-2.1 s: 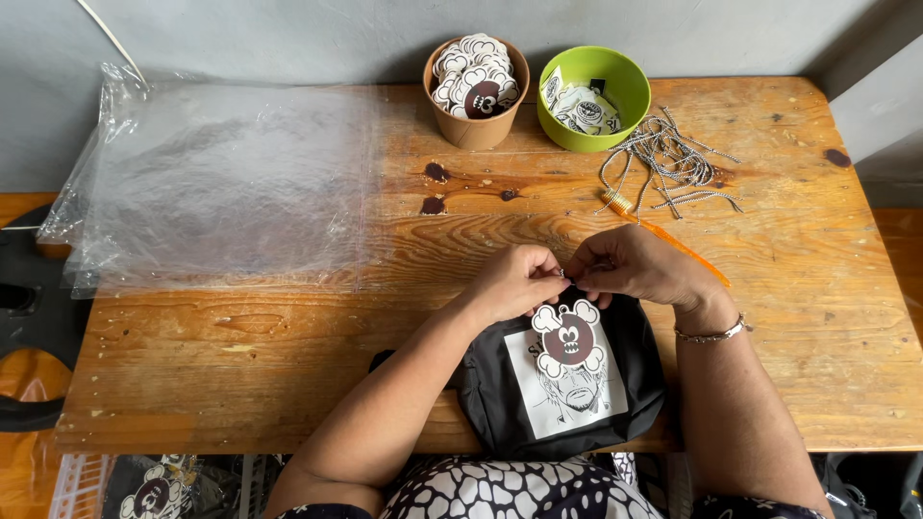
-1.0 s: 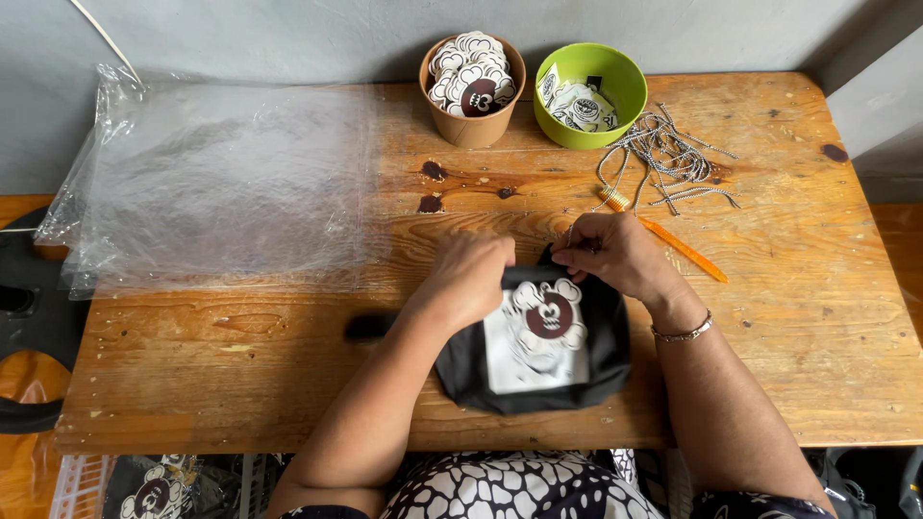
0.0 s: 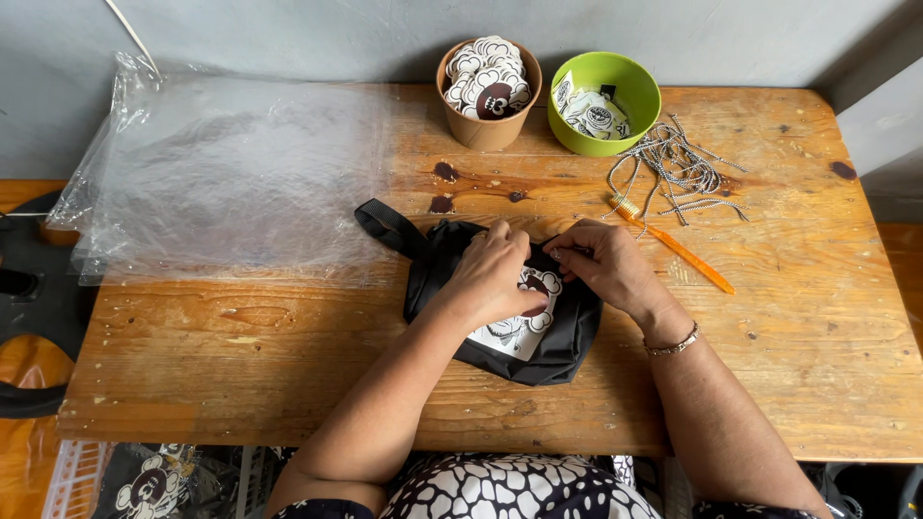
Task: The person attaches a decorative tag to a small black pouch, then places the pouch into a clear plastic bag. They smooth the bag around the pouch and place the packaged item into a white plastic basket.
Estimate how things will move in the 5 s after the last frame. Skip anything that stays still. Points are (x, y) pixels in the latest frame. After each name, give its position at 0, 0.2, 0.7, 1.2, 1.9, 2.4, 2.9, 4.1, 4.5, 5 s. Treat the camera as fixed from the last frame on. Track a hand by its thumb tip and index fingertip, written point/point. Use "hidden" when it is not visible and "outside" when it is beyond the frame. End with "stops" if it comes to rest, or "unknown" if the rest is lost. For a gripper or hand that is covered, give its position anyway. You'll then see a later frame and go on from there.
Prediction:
skull and crossbones tag: (529, 296) (529, 293) (530, 300) (535, 281) (538, 279) (538, 275) (532, 285) (526, 285) (527, 291) (527, 276)
left hand: (540, 304)/(523, 265) (541, 315)/(522, 266) (541, 285)/(544, 275) (550, 264)/(554, 240) (550, 262)/(553, 244) (552, 258)/(557, 238) (552, 260)/(553, 246) (555, 257)/(554, 264) (553, 266)/(550, 274) (543, 231)/(540, 247)

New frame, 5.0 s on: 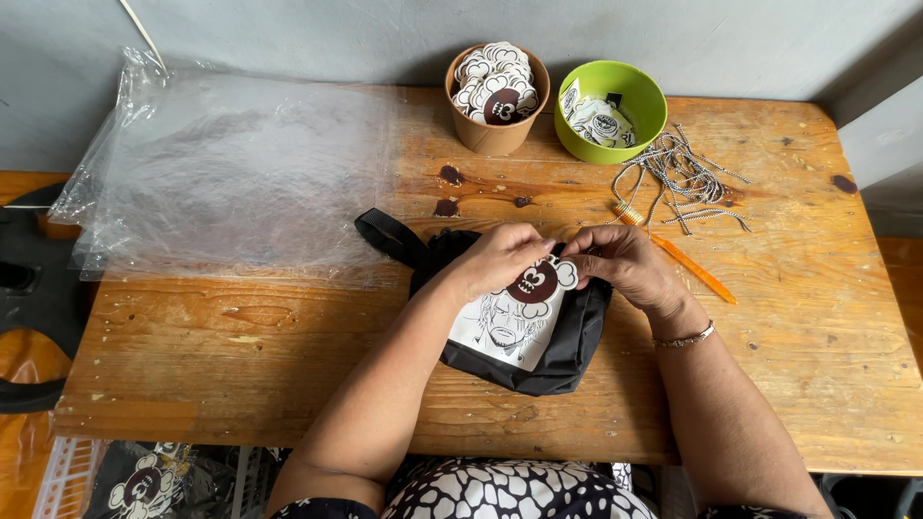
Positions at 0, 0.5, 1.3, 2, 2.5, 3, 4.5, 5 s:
skull and crossbones tag: (532, 281) (539, 280) (550, 285) (553, 286) (559, 286) (570, 288) (561, 295) (560, 289)
left hand: (549, 237)/(545, 253) (547, 253)/(550, 244) (556, 265)/(555, 242) (561, 266)/(558, 239) (565, 269)/(562, 239) (572, 269)/(565, 241) (571, 279)/(574, 252) (571, 274)/(571, 241)
right hand: (563, 272)/(566, 258) (563, 271)/(563, 257) (566, 266)/(567, 257) (567, 259)/(565, 256) (572, 258)/(568, 254) (571, 255)/(567, 255) (583, 268)/(580, 268) (578, 262)/(574, 264)

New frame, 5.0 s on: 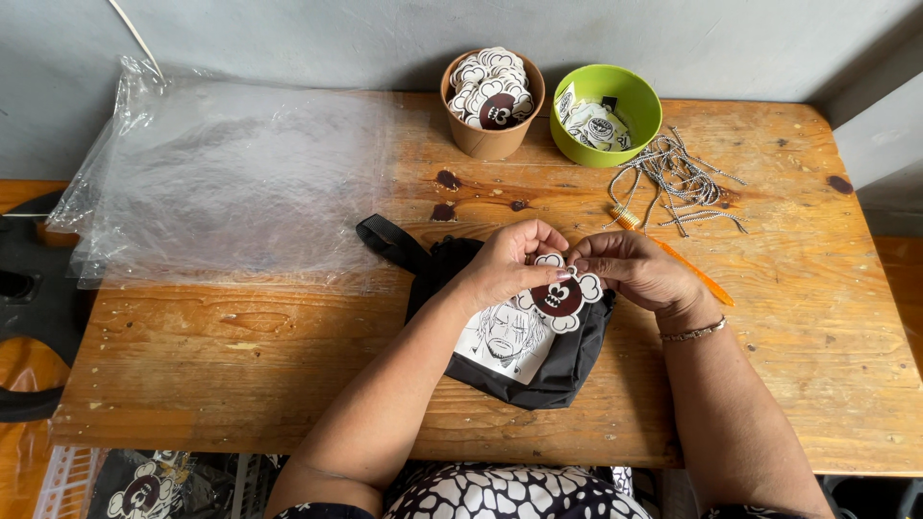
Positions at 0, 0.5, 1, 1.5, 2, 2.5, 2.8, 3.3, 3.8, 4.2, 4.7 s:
left hand: (567, 277)/(567, 245) (570, 271)/(565, 244) (570, 266)/(571, 248) (572, 271)/(569, 263) (567, 266)/(567, 268) (566, 261)/(564, 263) (565, 258)/(563, 265) (560, 256)/(558, 266) (558, 270)/(558, 245) (565, 273)/(563, 247) (572, 277)/(569, 249)

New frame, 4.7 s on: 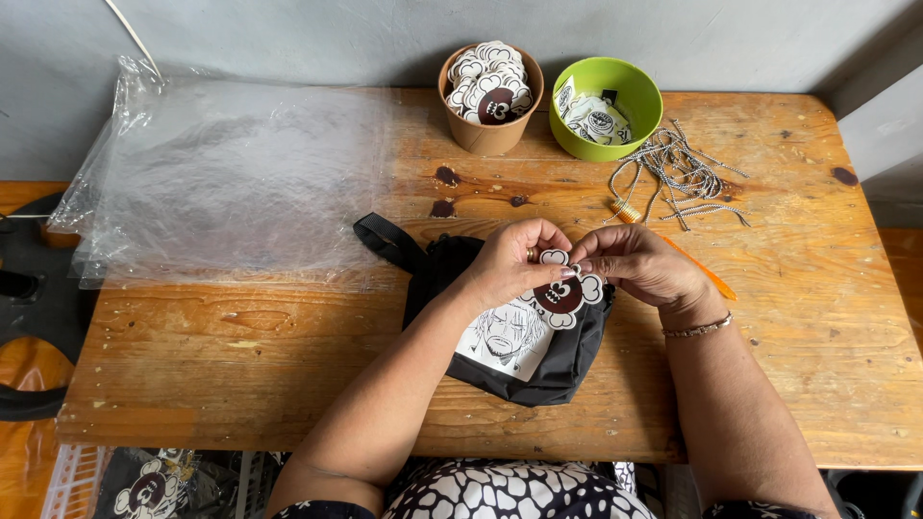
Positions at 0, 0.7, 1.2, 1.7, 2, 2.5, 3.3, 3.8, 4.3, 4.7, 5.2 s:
skull and crossbones tag: (558, 290) (558, 288) (545, 290) (520, 305) (519, 305) (519, 309) (515, 295) (532, 289) (538, 297) (536, 300) (540, 307)
left hand: (572, 273)/(569, 244) (571, 269)/(568, 242) (572, 262)/(576, 254) (581, 266)/(572, 257) (582, 270)/(577, 257) (570, 273)/(570, 264) (558, 236)/(555, 259) (536, 216)/(526, 232) (556, 227)/(535, 234) (555, 230)/(533, 237) (561, 229)/(548, 245)
right hand: (576, 269)/(572, 261) (578, 272)/(573, 263) (583, 262)/(579, 253) (579, 265)/(576, 255) (575, 271)/(574, 259) (574, 269)/(572, 257) (560, 260)/(563, 251) (562, 259)/(563, 252) (552, 267)/(555, 264) (552, 271)/(554, 268) (559, 291)/(561, 284)

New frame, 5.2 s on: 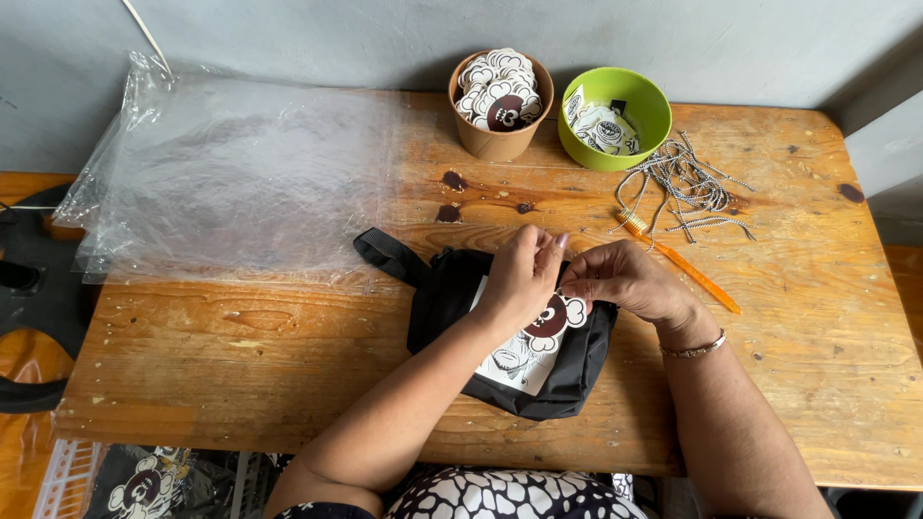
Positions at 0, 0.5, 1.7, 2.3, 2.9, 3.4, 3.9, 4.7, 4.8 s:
skull and crossbones tag: (544, 314) (551, 310) (567, 308) (561, 303) (564, 303) (564, 306) (562, 309) (553, 307) (550, 307)
left hand: (567, 237)/(553, 252) (556, 286)/(556, 263) (570, 283)/(568, 264) (569, 280)/(567, 257) (569, 281)/(572, 261) (567, 282)/(570, 265) (565, 285)/(570, 267) (565, 291)/(567, 258) (564, 293)/(566, 258)
right hand: (563, 298)/(565, 292) (572, 284)/(567, 279) (580, 285)/(575, 275) (581, 281)/(574, 272) (580, 278)/(573, 276) (584, 287)/(574, 275) stops

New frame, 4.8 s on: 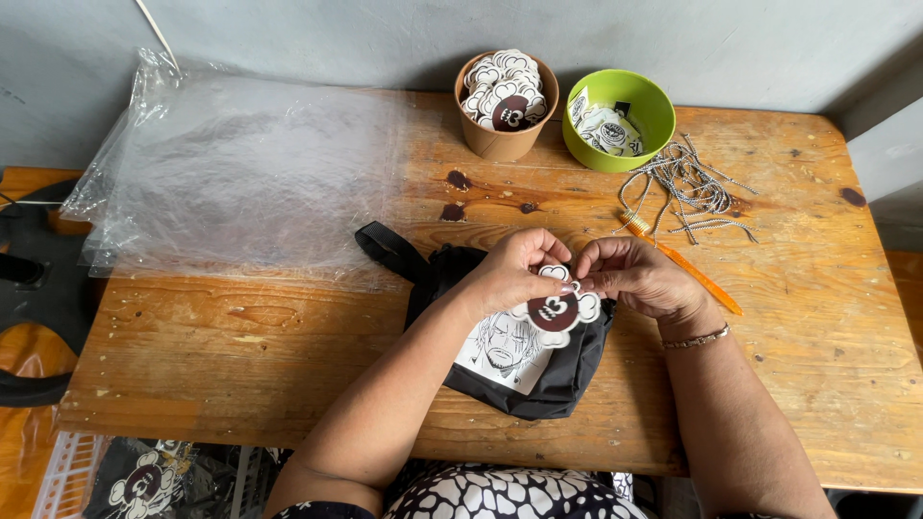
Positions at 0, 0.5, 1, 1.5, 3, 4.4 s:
skull and crossbones tag: (552, 307) (547, 306) (555, 305) (557, 308) (565, 303) (557, 341)
left hand: (567, 293)/(569, 258) (568, 293)/(571, 263) (569, 289)/(570, 263) (569, 291)/(570, 265) (575, 284)/(580, 263) (564, 306)/(556, 305)
right hand: (584, 286)/(579, 273) (584, 292)/(576, 278) (579, 287)/(574, 277) (577, 292)/(573, 281) (588, 277)/(579, 267) (594, 303)/(588, 295)

